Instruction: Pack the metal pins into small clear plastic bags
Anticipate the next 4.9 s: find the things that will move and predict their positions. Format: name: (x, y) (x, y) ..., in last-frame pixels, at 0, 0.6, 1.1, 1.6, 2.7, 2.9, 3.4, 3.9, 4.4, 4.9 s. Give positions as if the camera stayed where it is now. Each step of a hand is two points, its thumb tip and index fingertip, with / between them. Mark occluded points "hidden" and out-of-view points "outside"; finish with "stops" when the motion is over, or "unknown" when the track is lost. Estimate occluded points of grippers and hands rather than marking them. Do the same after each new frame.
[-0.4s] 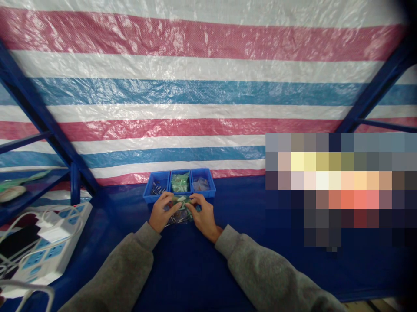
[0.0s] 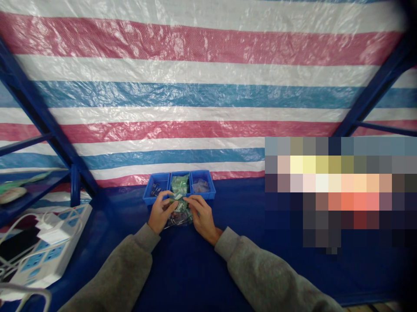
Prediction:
left hand: (179, 204)/(174, 196) (181, 208)/(184, 206) (177, 204)/(179, 200) (175, 203)/(176, 202) (177, 205)/(179, 202) (179, 206)/(178, 203) (177, 204)/(175, 201) (176, 203)/(180, 204) (177, 202)/(178, 199) (179, 207)/(179, 200)

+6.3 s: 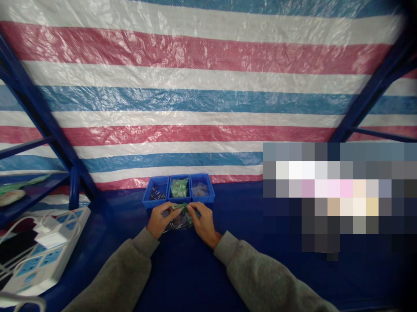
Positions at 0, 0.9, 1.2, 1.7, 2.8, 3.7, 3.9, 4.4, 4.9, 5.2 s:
small green-tinted plastic bag: (179, 207) (175, 200) (174, 187) (178, 187) hidden hidden hidden hidden hidden hidden
left hand: (179, 211)/(178, 211) (173, 203)/(172, 197) (176, 191)/(178, 183) (179, 193)/(182, 189) (176, 209)/(180, 207) (175, 212)/(177, 211) (175, 212)/(177, 211) (174, 211)/(176, 211) (173, 209)/(175, 207) (175, 210)/(177, 203)
right hand: (190, 208)/(186, 209) (191, 206)/(188, 200) (193, 205)/(188, 199) (193, 205)/(187, 201) (182, 218)/(184, 215) (180, 228)/(183, 223) (181, 227)/(183, 223) (181, 224)/(183, 222) (186, 213)/(186, 214) (190, 207)/(187, 206)

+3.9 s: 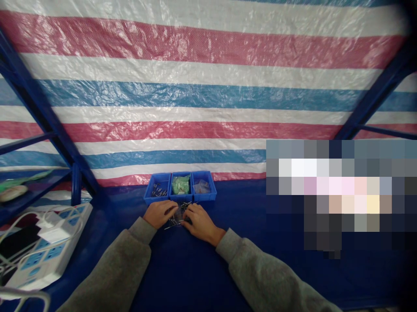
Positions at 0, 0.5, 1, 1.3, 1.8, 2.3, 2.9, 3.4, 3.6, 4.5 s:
right hand: (182, 224)/(184, 220) (182, 221)/(185, 219) (187, 210)/(187, 211) (192, 204)/(188, 203) (188, 206)/(185, 206) (188, 205)/(188, 214) (190, 205)/(187, 205) stops

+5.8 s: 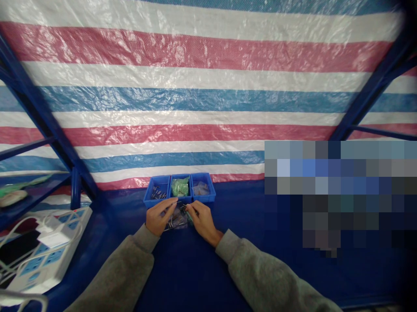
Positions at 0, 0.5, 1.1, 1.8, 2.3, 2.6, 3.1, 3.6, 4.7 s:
small bunch of metal pins: (176, 204) (176, 203) (177, 205) (180, 211) (182, 207) (180, 207) (182, 208) (183, 207) (179, 205)
left hand: (174, 207)/(178, 201) (175, 207)/(180, 199) (176, 207)/(178, 202) (177, 208)/(179, 201) (178, 208)/(179, 208) (177, 208)/(178, 208) (177, 208)/(177, 216) (179, 211)/(180, 211) (176, 208)/(181, 204)

